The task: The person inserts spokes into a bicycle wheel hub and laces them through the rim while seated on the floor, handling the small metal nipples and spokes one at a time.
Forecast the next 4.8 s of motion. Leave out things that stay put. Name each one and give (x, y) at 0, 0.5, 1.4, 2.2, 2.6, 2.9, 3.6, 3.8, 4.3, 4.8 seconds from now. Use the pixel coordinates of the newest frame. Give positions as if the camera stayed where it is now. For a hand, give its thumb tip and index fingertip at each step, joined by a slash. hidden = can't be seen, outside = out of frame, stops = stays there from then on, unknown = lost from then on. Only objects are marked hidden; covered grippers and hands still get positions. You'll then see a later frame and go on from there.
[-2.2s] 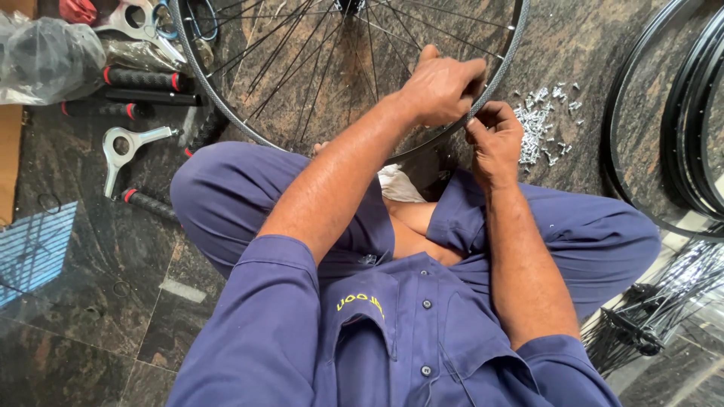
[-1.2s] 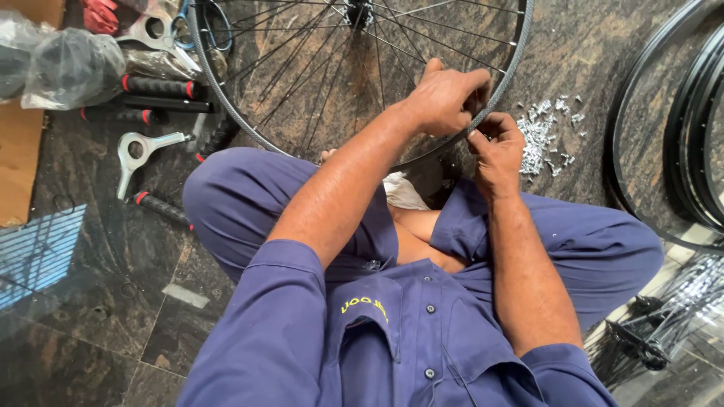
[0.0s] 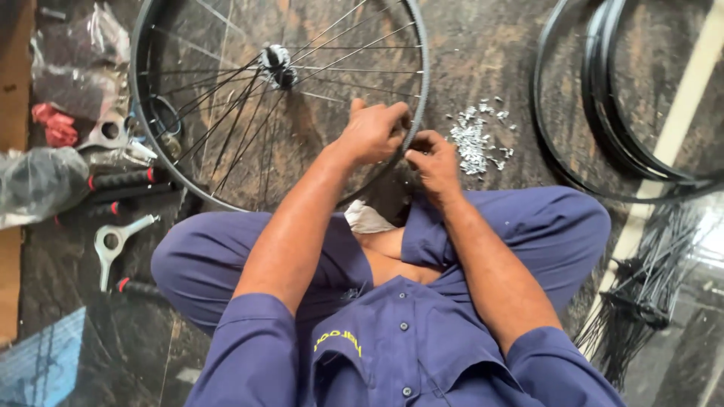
spoked bicycle wheel: (277, 67) (285, 52) outside (329, 11) (355, 10) (359, 7) (346, 12) (344, 15) (344, 19) (341, 21)
left hand: (402, 134)/(405, 122) (370, 169)/(379, 143) outside (428, 146)/(439, 123) (381, 94)/(365, 75) (342, 63)/(337, 46) (295, 52)/(297, 32) (300, 67)/(305, 55) (295, 58)/(292, 49) (304, 72)/(289, 48)
right hand: (407, 154)/(409, 142) (410, 152)/(410, 145) (513, 255)/(485, 280) (466, 127)/(450, 146) (453, 125)/(455, 143) (457, 120)/(457, 136) (447, 122)/(446, 135) (446, 123)/(446, 137) (446, 127)/(446, 139) (443, 129)/(444, 139)

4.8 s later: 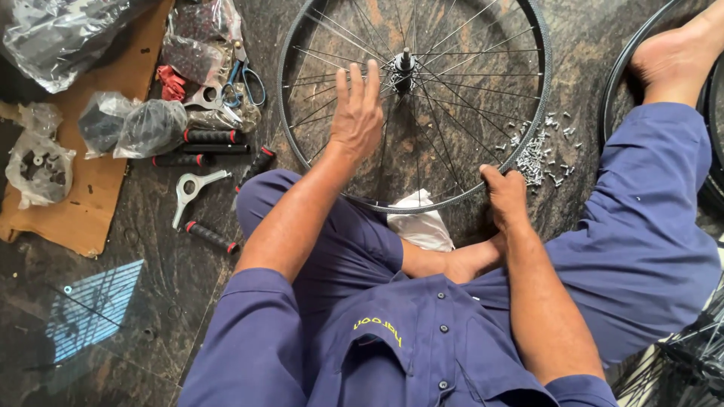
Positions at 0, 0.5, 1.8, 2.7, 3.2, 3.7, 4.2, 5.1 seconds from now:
spoked bicycle wheel: (408, 74) (402, 75) (385, 85) (375, 97) (379, 99) (377, 99) (372, 95) (372, 88)
left hand: (373, 109)/(365, 90) (434, 147)/(433, 152) (467, 168)/(457, 166) (462, 159)/(453, 156) (464, 160)/(454, 157) (465, 160)/(456, 157) (456, 164)/(457, 157) (462, 165)/(456, 164)
right hand: (485, 167)/(484, 177) (478, 166)/(479, 178) (489, 162)/(478, 180) (491, 181)/(491, 182) (477, 178)/(480, 172) (478, 180)/(482, 173) (477, 177)/(482, 170) (468, 178)/(475, 169)

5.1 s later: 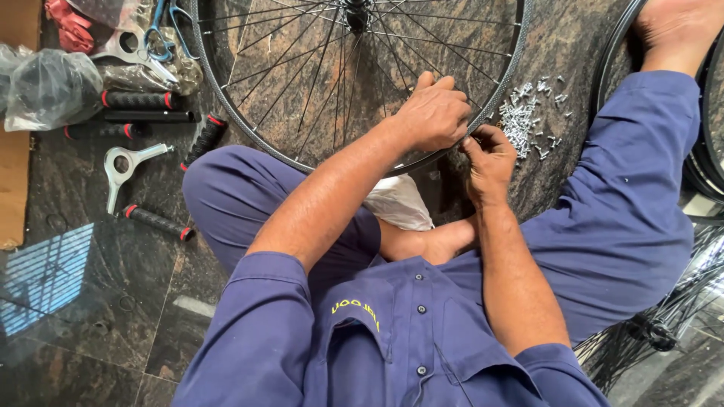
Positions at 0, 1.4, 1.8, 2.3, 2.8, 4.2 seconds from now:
spoked bicycle wheel: (358, 17) (356, 20) (357, 19) (357, 17) (360, 18) (362, 32)
left hand: (462, 127)/(454, 124) (460, 121)/(454, 121) (460, 118)/(450, 121) (431, 90)/(412, 69) (429, 132)/(419, 126) (442, 122)/(435, 114)
right hand: (464, 139)/(471, 129) (475, 143)/(478, 127) (472, 143)/(476, 127) (470, 140)/(474, 125) (473, 136)/(476, 122) (451, 150)/(457, 141)

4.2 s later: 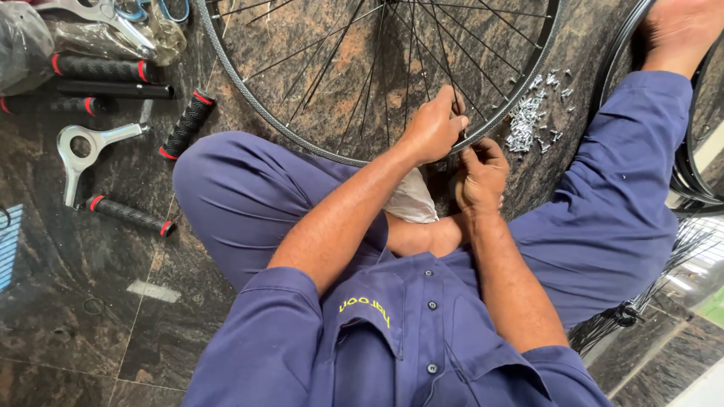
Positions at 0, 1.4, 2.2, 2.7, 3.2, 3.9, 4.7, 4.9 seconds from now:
spoked bicycle wheel: (385, 7) outside outside outside outside stops
left hand: (464, 118)/(457, 108) (467, 121)/(484, 111) (476, 128)/(491, 116) (481, 127)/(494, 114) (486, 125)/(498, 112) (490, 118)/(499, 108) (425, 65)/(425, 56) (450, 75)/(439, 61)
right hand: (466, 146)/(473, 137) (468, 137)/(474, 127) (478, 147)/(482, 132) (490, 142)/(486, 129) (489, 139)/(488, 130) (489, 138)/(489, 128) (494, 128)/(491, 127) (492, 128)/(491, 127)

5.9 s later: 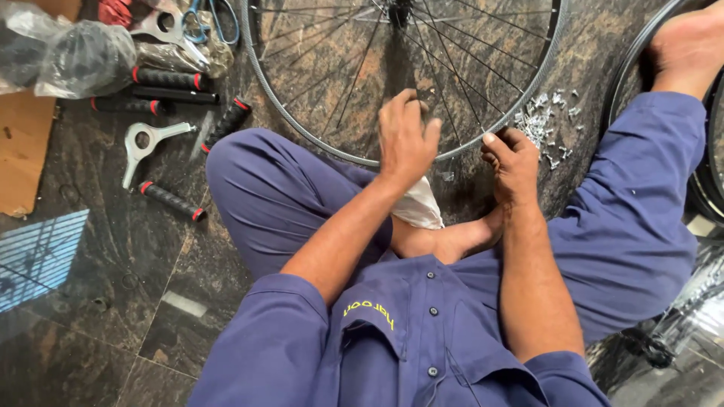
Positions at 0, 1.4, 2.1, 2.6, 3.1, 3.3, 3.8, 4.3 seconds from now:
spoked bicycle wheel: (399, 14) (382, 33) (379, 38) stops
left hand: (435, 120)/(421, 109) (460, 124)/(450, 124) (459, 125)/(450, 127) stops
right hand: (490, 136)/(490, 135) (494, 152)/(491, 152) (483, 155)/(478, 154) (471, 158)/(476, 151) (466, 155)/(472, 148) stops

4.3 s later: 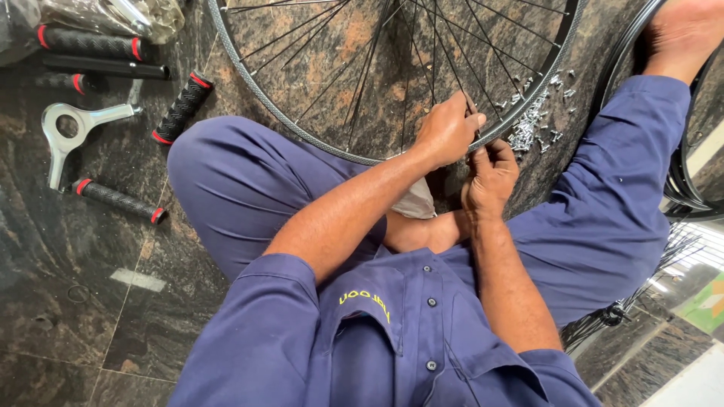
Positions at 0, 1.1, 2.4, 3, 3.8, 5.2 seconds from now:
spoked bicycle wheel: (395, 6) outside outside outside outside outside
left hand: (482, 116)/(468, 119) (467, 134)/(481, 124) (470, 125)/(487, 111) (471, 126)/(490, 114) (477, 131)/(468, 129) (460, 124)/(453, 119)
right hand: (479, 147)/(485, 138) (473, 142)/(488, 141) (487, 152)/(491, 135) (490, 139)/(491, 131) (495, 138)/(497, 133) (519, 112)/(515, 113)

